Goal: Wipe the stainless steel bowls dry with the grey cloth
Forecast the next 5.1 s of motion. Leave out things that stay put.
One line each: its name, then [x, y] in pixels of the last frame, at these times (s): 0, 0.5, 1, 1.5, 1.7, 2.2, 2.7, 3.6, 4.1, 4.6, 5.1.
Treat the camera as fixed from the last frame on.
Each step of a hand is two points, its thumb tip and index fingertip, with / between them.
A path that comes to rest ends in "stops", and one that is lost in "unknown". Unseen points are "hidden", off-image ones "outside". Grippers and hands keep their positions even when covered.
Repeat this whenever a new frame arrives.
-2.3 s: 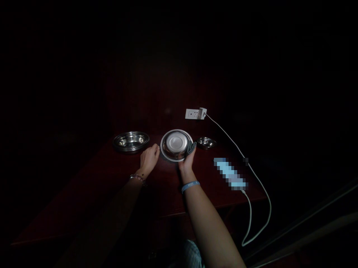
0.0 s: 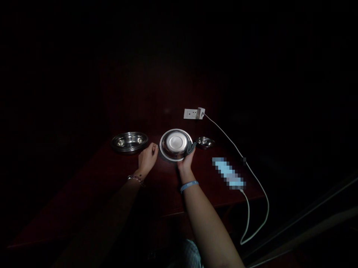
stainless steel bowl: [176, 144] [176, 145] [175, 145] [175, 144] [175, 144] [175, 144] [176, 144] [168, 137] [155, 137] [168, 148] [170, 150]
grey cloth: [191, 148] [191, 148] [190, 148] [191, 148] [191, 148] [191, 148] [192, 148] [165, 151] [161, 152] [171, 141] [163, 151]
left hand: [157, 147]/[157, 149] [158, 147]/[158, 148] [156, 147]/[157, 148] [159, 146]/[158, 149] [159, 146]/[159, 146] [157, 147]/[158, 148] [155, 144]/[155, 154] [150, 138]/[160, 139] [143, 138]/[150, 136] [159, 142]/[161, 140] [156, 140]/[162, 143]
right hand: [194, 144]/[186, 139] [193, 144]/[185, 139] [193, 144]/[185, 140] [193, 144]/[186, 140] [193, 144]/[185, 140] [193, 144]/[185, 140] [194, 144]/[185, 140] [165, 146]/[167, 147] [163, 148]/[163, 144] [175, 144]/[176, 139] [163, 149]/[161, 142]

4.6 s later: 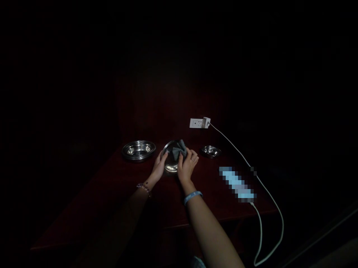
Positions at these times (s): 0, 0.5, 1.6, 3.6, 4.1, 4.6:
stainless steel bowl: [175, 157] [177, 159] [173, 158] [166, 153] [168, 155] [171, 153]
grey cloth: [177, 150] [170, 160] [172, 158] [178, 156] [180, 158] [182, 159]
left hand: [166, 151]/[168, 149] [163, 149]/[169, 152] [162, 149]/[166, 151] [152, 148]/[158, 145] [153, 148]/[158, 147] [160, 150]/[160, 145]
right hand: [182, 153]/[183, 148] [170, 158]/[168, 151] [176, 160]/[172, 156] [176, 152]/[177, 150] [177, 155]/[176, 159] [181, 154]/[178, 162]

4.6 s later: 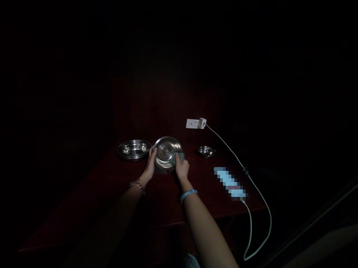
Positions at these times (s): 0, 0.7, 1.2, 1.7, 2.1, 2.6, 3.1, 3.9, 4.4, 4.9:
left hand: [156, 150]/[157, 145] [165, 159]/[166, 155] [164, 159]/[164, 155] [161, 158]/[163, 151] [162, 156]/[160, 143] [171, 160]/[160, 145] [167, 159]/[166, 150] [161, 162]/[162, 156] [164, 157]/[157, 145] [170, 161]/[169, 154]
right hand: [177, 154]/[174, 161] [174, 153]/[169, 155] [168, 156]/[168, 159] [170, 156]/[172, 157] [172, 156]/[173, 156] [172, 155]/[173, 156] [171, 156]/[171, 156] [177, 157]/[177, 157] stops

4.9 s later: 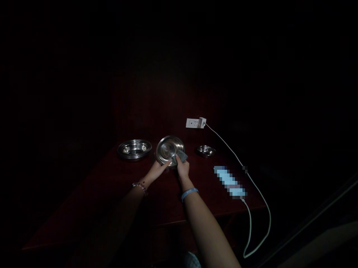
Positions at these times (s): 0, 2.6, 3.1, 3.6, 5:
left hand: [170, 160]/[169, 154] [162, 154]/[160, 146] [165, 155]/[159, 145] [161, 158]/[160, 146] [163, 154]/[159, 146]

